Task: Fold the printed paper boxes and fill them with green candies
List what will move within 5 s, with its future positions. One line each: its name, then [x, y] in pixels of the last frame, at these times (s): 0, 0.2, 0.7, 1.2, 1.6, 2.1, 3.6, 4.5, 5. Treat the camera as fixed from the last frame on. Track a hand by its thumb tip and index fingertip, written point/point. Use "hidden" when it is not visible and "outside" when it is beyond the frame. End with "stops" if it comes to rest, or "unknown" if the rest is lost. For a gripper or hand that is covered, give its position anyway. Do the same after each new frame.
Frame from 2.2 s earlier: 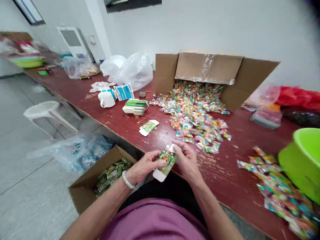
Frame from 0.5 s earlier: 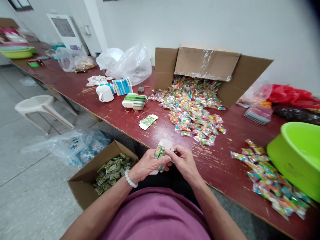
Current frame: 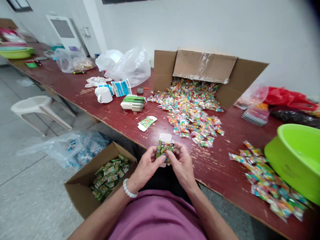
green printed paper box: [164, 150] [164, 151] [162, 164] [160, 164] [161, 160] [161, 165] [160, 161] [156, 167] [156, 168]
left hand: [167, 156]/[165, 151] [165, 156]/[156, 139] [166, 156]/[165, 152] [160, 147]/[169, 153] [158, 144]/[172, 157] [166, 150]/[169, 149] [161, 170]/[166, 158] [157, 146]/[167, 151] [156, 146]/[169, 153]
right hand: [167, 150]/[170, 144] [168, 150]/[171, 141] [169, 150]/[170, 153] [167, 151]/[164, 153] [165, 148]/[165, 150] [165, 154]/[163, 155] [169, 154]/[167, 146] [163, 156]/[161, 157] [159, 158]/[159, 159]

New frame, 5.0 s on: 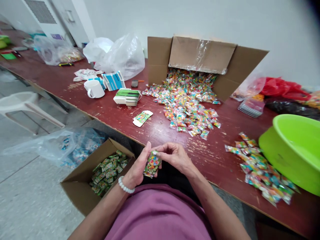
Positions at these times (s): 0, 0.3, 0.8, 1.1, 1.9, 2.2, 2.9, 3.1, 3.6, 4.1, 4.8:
green printed paper box: [152, 164] [150, 165] [143, 161] [118, 156] hidden hidden hidden hidden hidden hidden hidden
green printed paper box: [142, 117] [142, 117] [142, 117] [142, 117] [145, 116] [158, 153] [156, 158] [152, 156] [153, 162] [152, 161] [155, 150]
left hand: [151, 142]/[165, 148] [155, 147]/[163, 152] [144, 144]/[151, 143] [120, 149]/[117, 146] [145, 116]/[139, 119] [163, 159]/[163, 153] [164, 162]/[170, 154] [162, 158]/[168, 156] [156, 152]/[169, 162] [165, 158]/[165, 157] [161, 152]/[161, 153]
right hand: [155, 154]/[155, 155] [155, 156]/[154, 157] [144, 171]/[138, 148] [154, 150]/[157, 133] [168, 139]/[169, 135] [163, 139]/[161, 138] [158, 159]/[157, 152] [157, 161]/[154, 154] [160, 159]/[159, 156] [157, 160]/[161, 154] [161, 144]/[158, 147]

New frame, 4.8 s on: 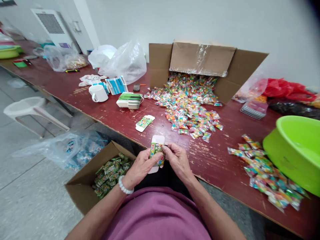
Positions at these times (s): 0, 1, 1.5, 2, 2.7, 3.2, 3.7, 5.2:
green printed paper box: [157, 153] [163, 162] [160, 165] [162, 165] [160, 164] [160, 164] [160, 164] [136, 174]
left hand: [163, 155]/[163, 156] [163, 155]/[158, 148] [161, 156]/[157, 151] [164, 157]/[159, 154] [158, 149]/[167, 159] [159, 150]/[167, 159] [160, 151]/[168, 159] [138, 180]/[141, 175]
right hand: [162, 147]/[160, 150] [166, 148]/[163, 150] [166, 151]/[166, 155] [165, 151]/[165, 150] [164, 152]/[164, 153] [164, 151]/[162, 153] [164, 153]/[164, 156] [186, 134]/[187, 136]

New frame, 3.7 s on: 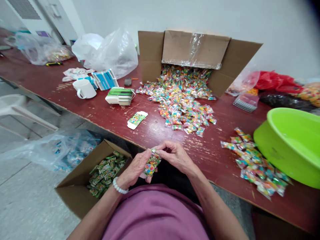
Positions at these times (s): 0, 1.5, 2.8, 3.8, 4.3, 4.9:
green printed paper box: [152, 163] [127, 175] [149, 166] [146, 163] hidden hidden
left hand: [152, 149]/[161, 156] [130, 181]/[134, 174] [150, 147]/[159, 155] [147, 148]/[151, 151] [133, 127]/[128, 122] [141, 119]/[136, 123]
right hand: [156, 151]/[156, 154] [179, 130]/[180, 132] [156, 153]/[153, 155] [145, 174]/[147, 151] [174, 140]/[173, 138] [170, 139]/[170, 136]

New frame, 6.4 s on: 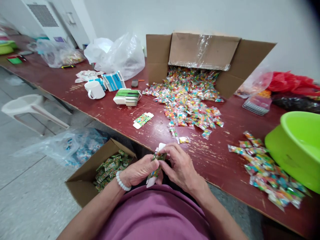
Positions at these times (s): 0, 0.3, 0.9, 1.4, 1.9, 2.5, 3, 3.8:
green printed paper box: [156, 165] [155, 168] [155, 170] [159, 159] [161, 156] [161, 163] [159, 164] [157, 164]
left hand: [158, 162]/[163, 176] [160, 165]/[165, 180] [164, 171]/[166, 174] [170, 160]/[168, 161] [163, 155]/[155, 141] [161, 155]/[161, 148] [160, 153]/[162, 152] [155, 148]/[166, 148]
right hand: [161, 160]/[159, 155] [163, 162]/[162, 160] [164, 165]/[165, 168] [166, 151]/[169, 142] [166, 146]/[167, 146] [167, 148]/[166, 151] [165, 150]/[163, 151] [162, 154]/[161, 158]

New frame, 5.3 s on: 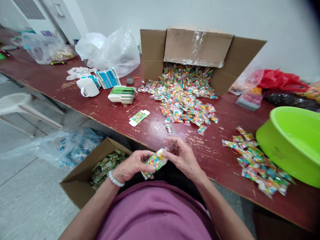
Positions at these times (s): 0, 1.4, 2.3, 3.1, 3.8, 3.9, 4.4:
green printed paper box: [154, 163] [153, 161] [153, 157] [154, 160] [149, 157] [150, 160] [111, 167]
left hand: [157, 169]/[159, 161] [154, 143]/[162, 146] [149, 139]/[160, 142] [151, 141]/[161, 144] [149, 140]/[157, 145] [148, 140]/[159, 146] [113, 155]/[117, 154]
right hand: [163, 153]/[165, 143] [157, 152]/[159, 152] [158, 150]/[159, 149] [157, 152]/[156, 150] [145, 170]/[148, 143] [147, 170]/[147, 145] [143, 161]/[145, 139]

